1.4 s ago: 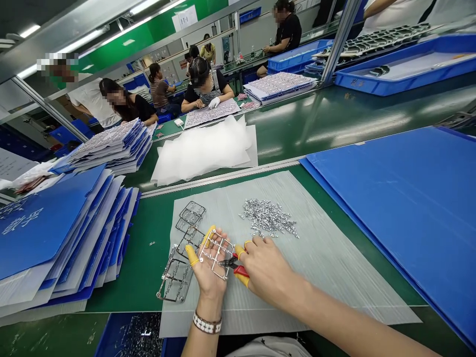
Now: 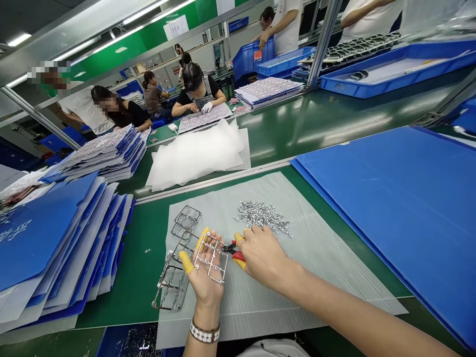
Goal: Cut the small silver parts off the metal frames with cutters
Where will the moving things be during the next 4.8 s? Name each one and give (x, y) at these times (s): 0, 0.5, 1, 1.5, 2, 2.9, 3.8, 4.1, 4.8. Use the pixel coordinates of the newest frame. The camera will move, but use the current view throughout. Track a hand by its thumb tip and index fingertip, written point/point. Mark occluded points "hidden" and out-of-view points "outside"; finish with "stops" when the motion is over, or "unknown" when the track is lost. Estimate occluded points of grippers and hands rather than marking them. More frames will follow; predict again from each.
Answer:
silver metal frame with small parts: (212, 257) (213, 259) (210, 259) (228, 263) (230, 270) (218, 257) (220, 259) (220, 259) (216, 256)
red-handled cutters: (234, 251) (233, 253) (231, 253) (246, 235) (226, 241) (226, 259) (230, 247) (230, 247) (240, 250)
left hand: (183, 250)/(206, 234) (186, 251)/(208, 234) (184, 252)/(206, 235) (195, 257)/(209, 237) (213, 247)/(229, 246) (195, 245)/(213, 234) (196, 244)/(217, 233) (197, 244)/(217, 233) (193, 243)/(213, 233)
right hand: (237, 255)/(243, 248) (234, 255)/(240, 247) (237, 254)/(241, 248) (239, 246)/(239, 243) (230, 248)/(231, 240) (225, 266)/(232, 254) (231, 252)/(239, 243) (230, 252)/(238, 243) (239, 254)/(247, 247)

